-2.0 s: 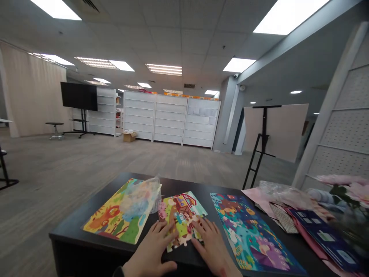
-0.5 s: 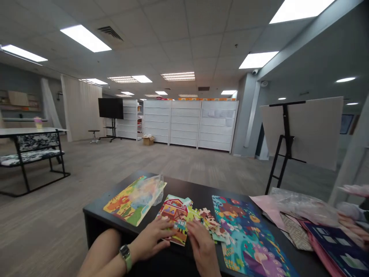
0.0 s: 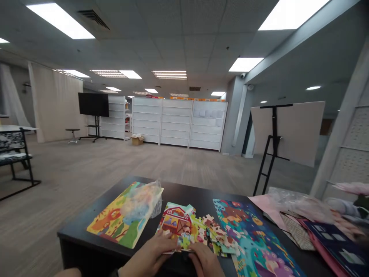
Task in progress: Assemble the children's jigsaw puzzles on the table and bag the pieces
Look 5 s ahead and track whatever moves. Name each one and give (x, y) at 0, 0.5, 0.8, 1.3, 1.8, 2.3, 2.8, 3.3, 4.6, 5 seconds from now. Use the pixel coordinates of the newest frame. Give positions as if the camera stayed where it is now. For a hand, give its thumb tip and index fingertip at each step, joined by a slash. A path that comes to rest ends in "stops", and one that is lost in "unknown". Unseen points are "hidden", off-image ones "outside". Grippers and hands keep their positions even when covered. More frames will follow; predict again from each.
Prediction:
farm jigsaw puzzle pieces: (189, 228) (184, 223) (183, 223) (182, 228) (184, 229) (182, 232) (184, 233) (183, 233) (187, 235) (187, 234)
left hand: (170, 257)/(181, 249) (170, 239)/(185, 233) (172, 244)/(185, 245) (161, 276)/(173, 259) (165, 276)/(174, 257) (161, 236)/(172, 232) (160, 268)/(170, 263) (162, 242)/(172, 235) (158, 270)/(173, 262) (164, 244)/(177, 241)
right hand: (192, 255)/(186, 251) (193, 262)/(185, 248) (195, 257)/(184, 246) (189, 249)/(187, 235) (189, 249)/(187, 233) outside/(178, 249) (190, 246)/(184, 244) outside/(172, 254) (173, 276)/(171, 253) (192, 246)/(190, 244)

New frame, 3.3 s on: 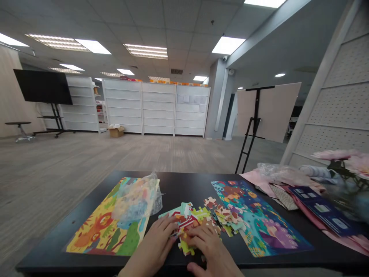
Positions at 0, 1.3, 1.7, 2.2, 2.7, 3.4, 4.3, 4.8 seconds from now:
farm jigsaw puzzle pieces: (194, 223) (198, 224) (199, 224) (201, 226) (202, 228) (200, 227) (203, 226) (206, 227)
left hand: (171, 238)/(182, 228) (172, 268)/(188, 256) (177, 242)/(192, 235) (179, 252)/(190, 252) (184, 264)/(194, 257) (189, 268)/(200, 251) (173, 256)/(192, 245) (175, 262)/(180, 261)
right hand: (191, 272)/(185, 247) (190, 270)/(184, 247) (206, 235)/(203, 233) (212, 271)/(205, 260) (216, 251)/(205, 248) (214, 245)/(205, 238) (213, 241)/(204, 229) (200, 265)/(189, 247)

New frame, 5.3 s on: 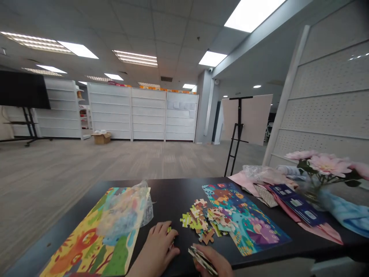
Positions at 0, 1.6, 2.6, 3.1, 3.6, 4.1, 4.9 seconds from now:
farm jigsaw puzzle pieces: (201, 228) (177, 222) (194, 226) (205, 222) (203, 219) (198, 226) (199, 224)
clear plastic bag: (127, 210) (127, 210) (152, 202) (158, 211) (159, 210) (156, 210) (159, 212)
left hand: (173, 250)/(179, 237) (159, 207)/(172, 207) (146, 196)/(144, 197) (164, 200)/(163, 200) (162, 202)/(161, 203) (147, 197)/(148, 200) (158, 204)/(158, 208)

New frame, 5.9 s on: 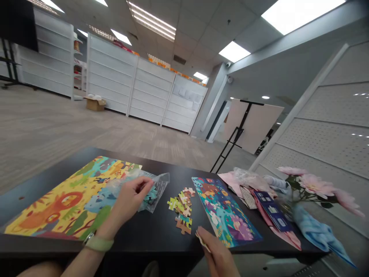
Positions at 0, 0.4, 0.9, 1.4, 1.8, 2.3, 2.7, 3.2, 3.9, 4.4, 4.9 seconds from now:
farm jigsaw puzzle pieces: (183, 209) (181, 214) (179, 206) (178, 206) (172, 221) (174, 226) (184, 223) (178, 217) (190, 195) (185, 220) (185, 212)
left hand: (153, 183)/(152, 189) (150, 185)/(149, 191) (150, 185)/(150, 190) (151, 185)/(150, 192) (150, 185)/(150, 192) (150, 185)/(150, 192) (151, 187)/(151, 194) (149, 184)/(149, 190) (149, 185)/(148, 191) (140, 180)/(138, 187) (151, 191)/(148, 194)
right hand: (203, 245)/(193, 229) (178, 252)/(171, 242) (180, 233)/(171, 223) (164, 249)/(164, 221) (177, 247)/(169, 241) (165, 254)/(160, 252) (192, 225)/(189, 214) (177, 227)/(168, 215) (187, 200)/(181, 192) (184, 222)/(178, 214) (180, 216)/(175, 205)

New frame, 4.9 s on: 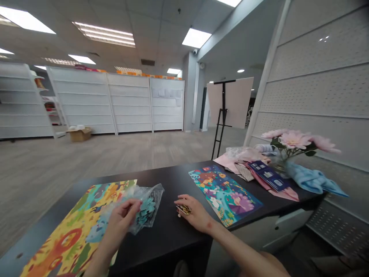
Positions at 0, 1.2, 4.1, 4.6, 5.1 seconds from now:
farm jigsaw puzzle pieces: (183, 209) (179, 210) (177, 212) (164, 215) hidden
clear plastic bag: (145, 207) (143, 208) (176, 200) (160, 202) (180, 191)
left hand: (141, 202)/(142, 206) (145, 203)/(145, 209) (167, 216)/(156, 196) (158, 195)/(160, 192) (171, 193)/(170, 202)
right hand: (181, 213)/(174, 205) (177, 219)/(172, 205) (179, 191)/(170, 187) (181, 190)/(172, 192) (184, 190)/(182, 193)

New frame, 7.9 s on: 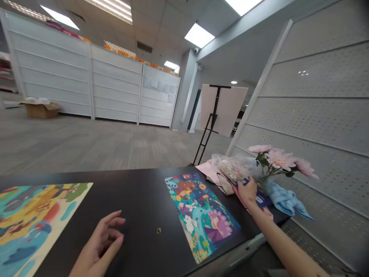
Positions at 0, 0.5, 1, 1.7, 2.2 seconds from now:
farm jigsaw puzzle pieces: (232, 170) (241, 175) stops
clear plastic bag: (232, 168) (240, 172) stops
dark blue forest puzzle: (199, 211) (176, 217) (158, 209) (148, 235) (144, 244)
left hand: (119, 231)/(119, 214) (130, 266)/(144, 247) (120, 257)/(130, 233) outside outside
right hand: (233, 181)/(236, 177) (184, 239)/(187, 219) (198, 206)/(192, 203) (192, 216)/(188, 209) (181, 236)/(177, 225)

